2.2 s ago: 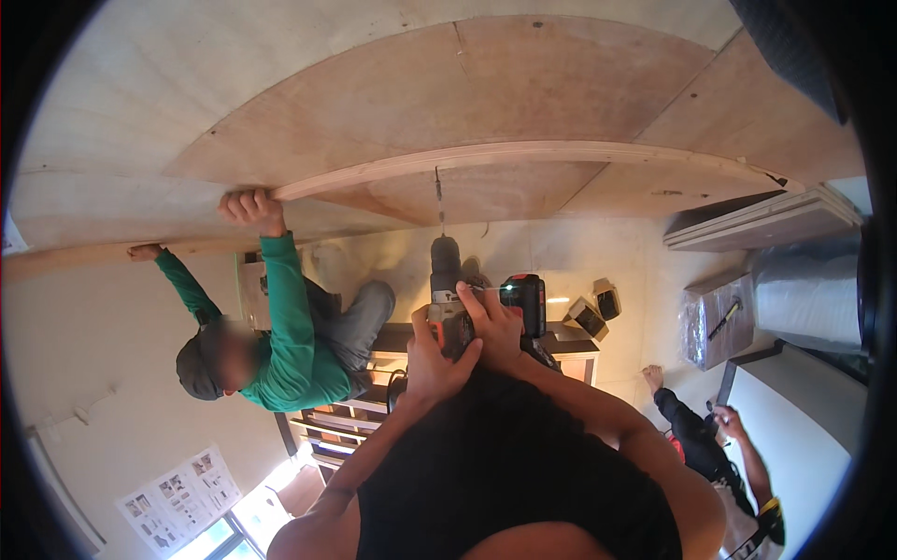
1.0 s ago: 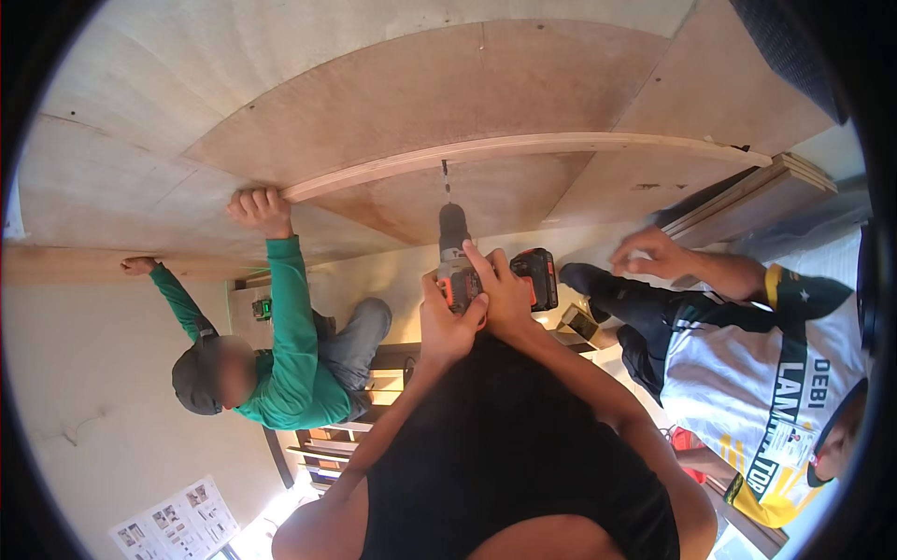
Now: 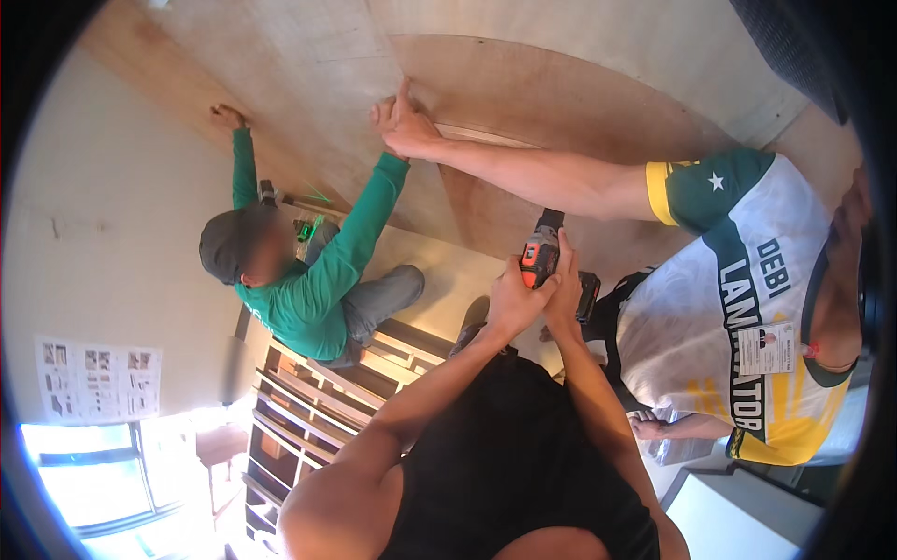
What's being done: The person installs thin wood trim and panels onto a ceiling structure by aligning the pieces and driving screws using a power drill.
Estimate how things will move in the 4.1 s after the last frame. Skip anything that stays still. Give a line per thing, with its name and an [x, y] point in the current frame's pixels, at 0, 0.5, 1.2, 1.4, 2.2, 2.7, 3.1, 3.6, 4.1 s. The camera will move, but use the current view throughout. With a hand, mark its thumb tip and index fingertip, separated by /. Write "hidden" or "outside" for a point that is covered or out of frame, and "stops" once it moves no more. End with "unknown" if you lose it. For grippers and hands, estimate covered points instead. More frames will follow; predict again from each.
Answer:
orange and black cordless drill: [541, 255] [545, 253] [542, 250] [539, 252] [532, 259] [530, 260] [530, 270] [530, 278] [533, 270]
left hand: [557, 277]/[529, 266] [561, 276]/[535, 274] [556, 278]/[528, 266] [554, 282]/[529, 267] [542, 288]/[525, 280] [539, 291]/[526, 279] [540, 295]/[520, 285] [548, 297]/[528, 287] [550, 288]/[536, 277]
right hand: [537, 271]/[565, 231] [543, 272]/[567, 234] [533, 270]/[566, 232] [529, 277]/[563, 236] [529, 290]/[548, 242] [529, 295]/[542, 248] [482, 208]/[485, 182] [535, 302]/[542, 262] [539, 295]/[550, 248]

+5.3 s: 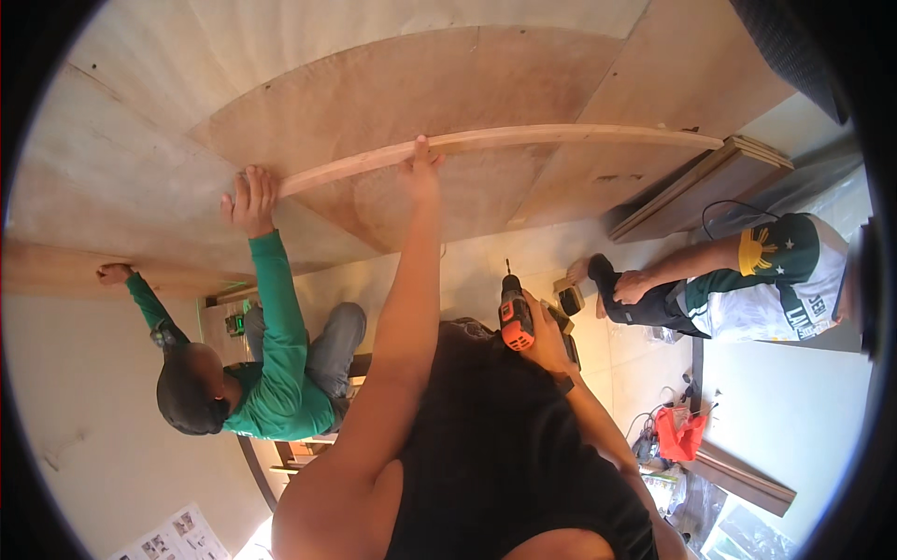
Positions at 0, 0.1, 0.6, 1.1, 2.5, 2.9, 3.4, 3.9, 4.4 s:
orange and black cordless drill: [516, 315] [514, 315] [515, 319] [519, 317] [549, 340] [540, 325] [529, 310] [526, 322] [498, 334]
left hand: [419, 136]/[418, 142] [422, 136]/[422, 145] [411, 134]/[413, 144] [437, 201]/[440, 206] [337, 190]/[298, 176] [317, 198]/[277, 175] [307, 198]/[280, 174] [273, 203]/[279, 204] [271, 235]/[275, 228]
right hand: [514, 338]/[528, 290] [513, 338]/[525, 292] [517, 341]/[531, 297] [526, 335]/[536, 298] [538, 363]/[544, 352] [530, 339]/[530, 335] [519, 328]/[523, 319] [517, 344]/[523, 327] [495, 333]/[493, 310]

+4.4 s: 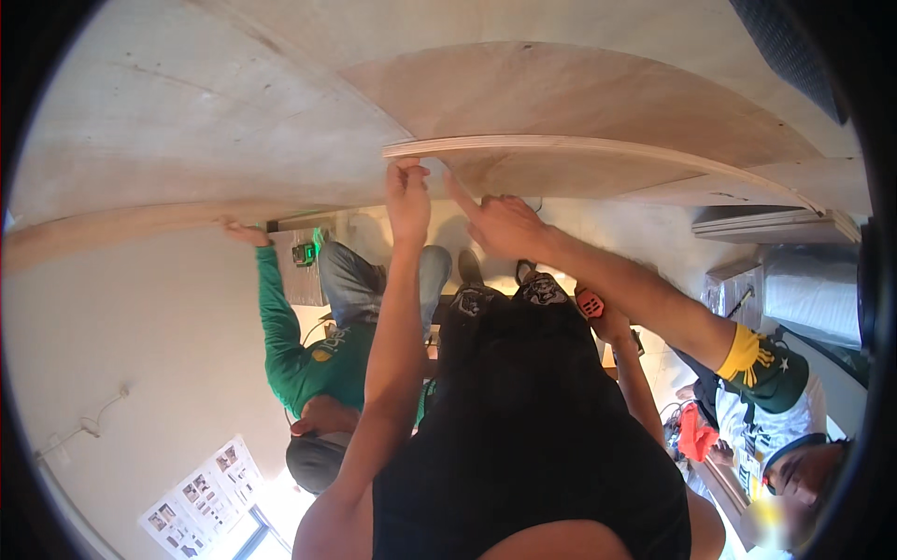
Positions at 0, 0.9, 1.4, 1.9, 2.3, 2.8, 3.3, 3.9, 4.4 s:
orange and black cordless drill: [590, 302] [566, 332] [537, 338] [517, 302] [518, 296] [468, 275] [469, 270] stops
black screw: hidden hidden hidden [458, 185] [465, 173] [457, 154] stops
left hand: [413, 171]/[418, 166] [430, 208]/[439, 206] [448, 207]/[454, 204] [443, 172]/[455, 169] [452, 165]/[464, 164] [453, 152]/[461, 150] [452, 147]/[455, 143] stops
right hand: [588, 301]/[588, 280] [562, 346]/[574, 317] [531, 352]/[547, 308] [505, 311]/[526, 267] [508, 303]/[526, 258] [478, 288]/[483, 241] [472, 279]/[484, 234] [468, 275]/[481, 234] [468, 273]/[481, 233]

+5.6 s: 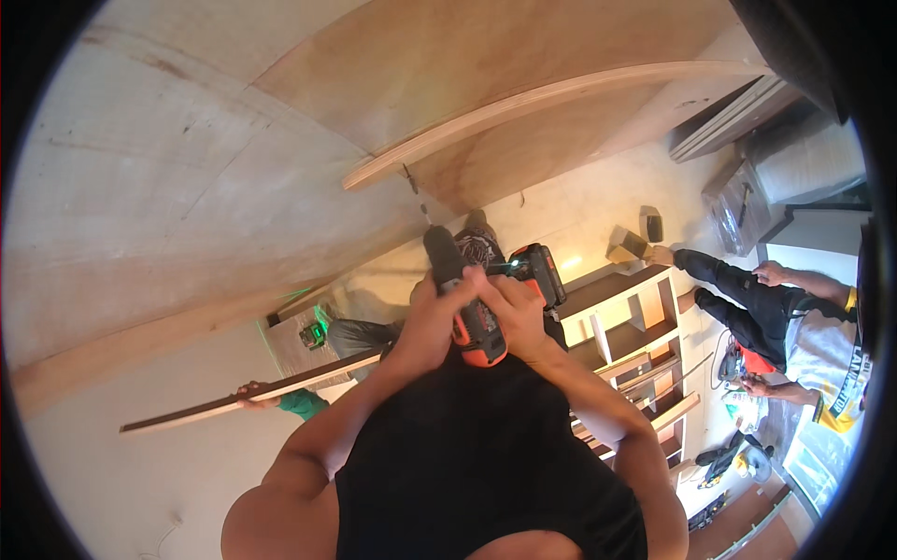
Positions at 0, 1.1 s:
left hand: [461, 255]/[472, 264] [339, 174]/[350, 178]

